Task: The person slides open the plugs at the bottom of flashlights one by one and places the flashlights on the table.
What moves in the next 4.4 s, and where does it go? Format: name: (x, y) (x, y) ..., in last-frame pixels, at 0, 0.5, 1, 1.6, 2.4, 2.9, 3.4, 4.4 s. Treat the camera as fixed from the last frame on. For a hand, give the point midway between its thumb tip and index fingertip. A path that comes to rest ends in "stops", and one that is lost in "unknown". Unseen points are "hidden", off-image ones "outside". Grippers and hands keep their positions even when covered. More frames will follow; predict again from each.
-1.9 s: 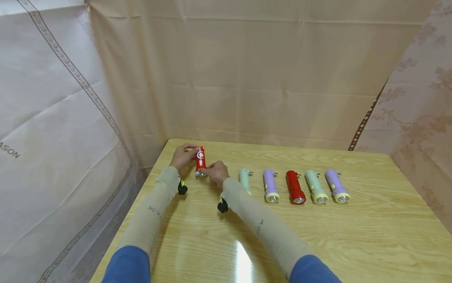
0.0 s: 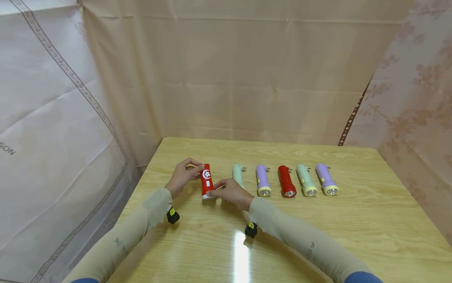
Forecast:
red flashlight with white emblem: (207, 182) (212, 192) (213, 194) (214, 196) (217, 197) (217, 202) stops
left hand: (203, 165) (207, 175) (209, 178) (210, 179) (216, 182) (216, 189) (216, 196) (215, 192)
right hand: (211, 192) (216, 202) (217, 205) (218, 207) (219, 207) (219, 210) stops

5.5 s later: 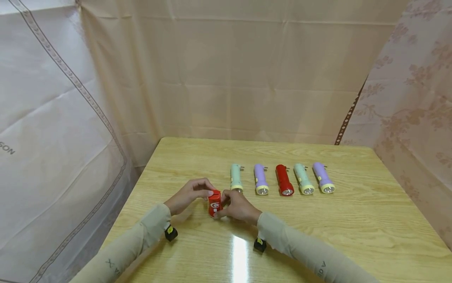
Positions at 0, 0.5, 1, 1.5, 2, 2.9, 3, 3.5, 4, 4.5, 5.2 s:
red flashlight with white emblem: (215, 204) (215, 204) (215, 204) (214, 204) (213, 203) (208, 196) (208, 194) (207, 187) (207, 183) (207, 180) (207, 178)
left hand: (215, 192) (216, 193) (217, 193) (215, 197) (213, 190) (208, 178) (208, 176) (208, 170) (208, 168) (208, 165) (208, 164)
right hand: (218, 210) (216, 210) (215, 209) (215, 209) (215, 210) (211, 207) (211, 206) (209, 199) (209, 194) (209, 190) (209, 188)

